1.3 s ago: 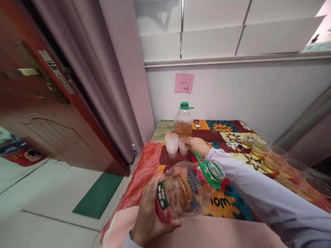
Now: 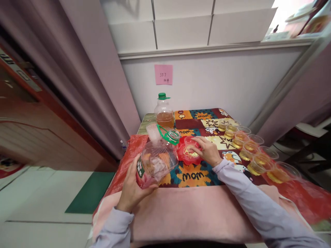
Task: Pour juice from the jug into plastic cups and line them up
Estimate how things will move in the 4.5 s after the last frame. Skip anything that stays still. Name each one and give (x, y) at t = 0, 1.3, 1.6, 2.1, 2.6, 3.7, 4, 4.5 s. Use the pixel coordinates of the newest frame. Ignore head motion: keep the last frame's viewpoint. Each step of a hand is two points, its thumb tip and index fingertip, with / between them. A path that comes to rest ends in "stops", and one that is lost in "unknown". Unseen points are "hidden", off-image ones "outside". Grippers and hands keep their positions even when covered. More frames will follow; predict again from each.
left hand: (156, 184)/(138, 155) (136, 174)/(140, 168) (139, 171)/(140, 164) unknown
right hand: (191, 147)/(191, 140) (176, 166)/(170, 141) (178, 157)/(171, 143) (179, 156)/(169, 146) (180, 154)/(166, 149) (182, 152)/(168, 151) stops

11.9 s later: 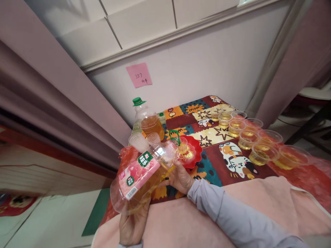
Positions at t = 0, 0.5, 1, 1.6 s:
open juice jug with pink label: (145, 173) (145, 178) (144, 182) (141, 182)
left hand: (128, 198)/(129, 183) (122, 199)/(123, 184) (140, 212)/(116, 190) (140, 211)/(116, 195)
right hand: (171, 159)/(158, 159) (168, 166)/(159, 161) (164, 181)/(158, 157) (165, 181)/(162, 173)

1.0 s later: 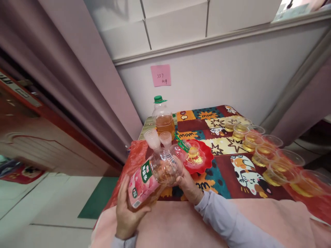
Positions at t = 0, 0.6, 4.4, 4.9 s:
left hand: (147, 204)/(126, 178) (144, 204)/(124, 184) stops
right hand: (176, 178)/(170, 155) (175, 179)/(172, 171) unknown

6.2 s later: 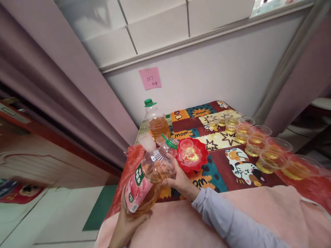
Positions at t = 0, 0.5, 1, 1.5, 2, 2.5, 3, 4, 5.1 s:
left hand: (149, 210)/(130, 185) (144, 205)/(126, 185) (141, 201)/(126, 178) (142, 200)/(128, 176) (140, 204)/(126, 181) (140, 206)/(125, 183) (142, 206)/(125, 183) (143, 202)/(125, 181) (144, 202)/(126, 180)
right hand: (161, 184)/(165, 153) (163, 177)/(166, 155) (169, 168)/(165, 155) (171, 166)/(164, 158) (173, 164)/(164, 157) (175, 163)/(165, 157) stops

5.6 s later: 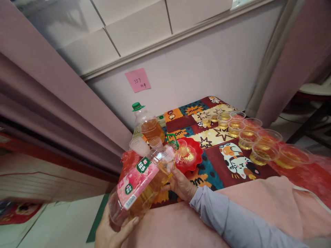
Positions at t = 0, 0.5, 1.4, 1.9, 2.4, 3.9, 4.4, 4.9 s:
open juice jug with pink label: (141, 182) (141, 181) (141, 182) (143, 185) (144, 187) hidden (142, 189) (142, 187)
small clear plastic cup: (182, 148) (182, 148) (182, 148) (182, 148) (182, 148) (179, 146) (203, 120) (211, 121)
left hand: (137, 215)/(120, 191) (139, 214)/(122, 191) (136, 212)/(120, 191) (140, 214)/(118, 191) (145, 221)/(118, 197) unknown
right hand: (170, 165)/(159, 161) (169, 164)/(159, 161) (170, 165)/(159, 161) (166, 170)/(162, 159) (162, 191)/(159, 159) (178, 151)/(175, 140) (201, 124)/(201, 113) (208, 125)/(211, 115)

